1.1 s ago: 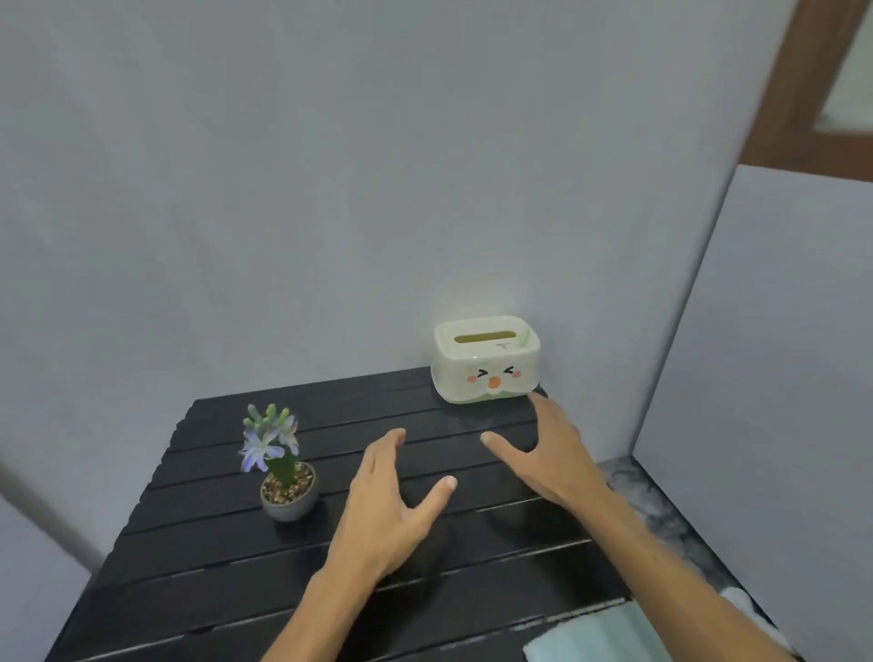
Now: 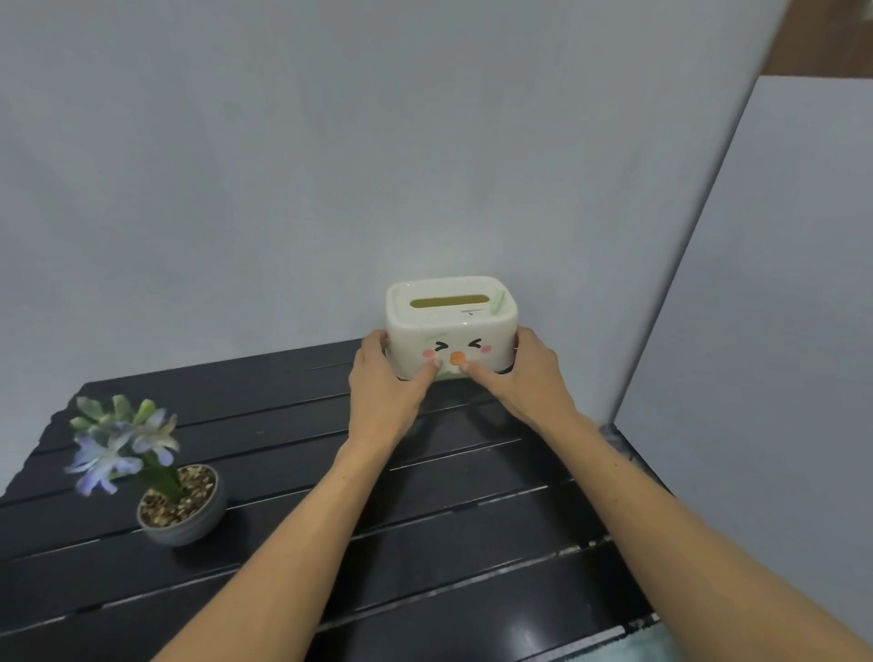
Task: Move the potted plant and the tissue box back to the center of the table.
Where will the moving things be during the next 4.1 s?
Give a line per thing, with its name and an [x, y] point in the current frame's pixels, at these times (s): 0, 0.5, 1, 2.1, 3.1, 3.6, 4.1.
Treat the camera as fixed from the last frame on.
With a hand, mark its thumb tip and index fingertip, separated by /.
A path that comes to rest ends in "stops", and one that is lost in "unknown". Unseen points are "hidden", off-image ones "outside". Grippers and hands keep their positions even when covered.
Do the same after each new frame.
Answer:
cream tissue box with cartoon face: [452, 328] [409, 382] [360, 459] [307, 537] [317, 470] [322, 448] [320, 448]
left hand: [439, 358]/[392, 331] [394, 425]/[339, 386] [332, 520]/[277, 465] [267, 594]/[177, 489] [282, 519]/[215, 444] [289, 494]/[224, 427] [284, 504]/[218, 443]
right hand: [456, 360]/[496, 335] [427, 430]/[470, 384] [390, 519]/[444, 455] [359, 584]/[424, 455] [365, 499]/[399, 402] [365, 474]/[400, 386] [369, 482]/[419, 379]

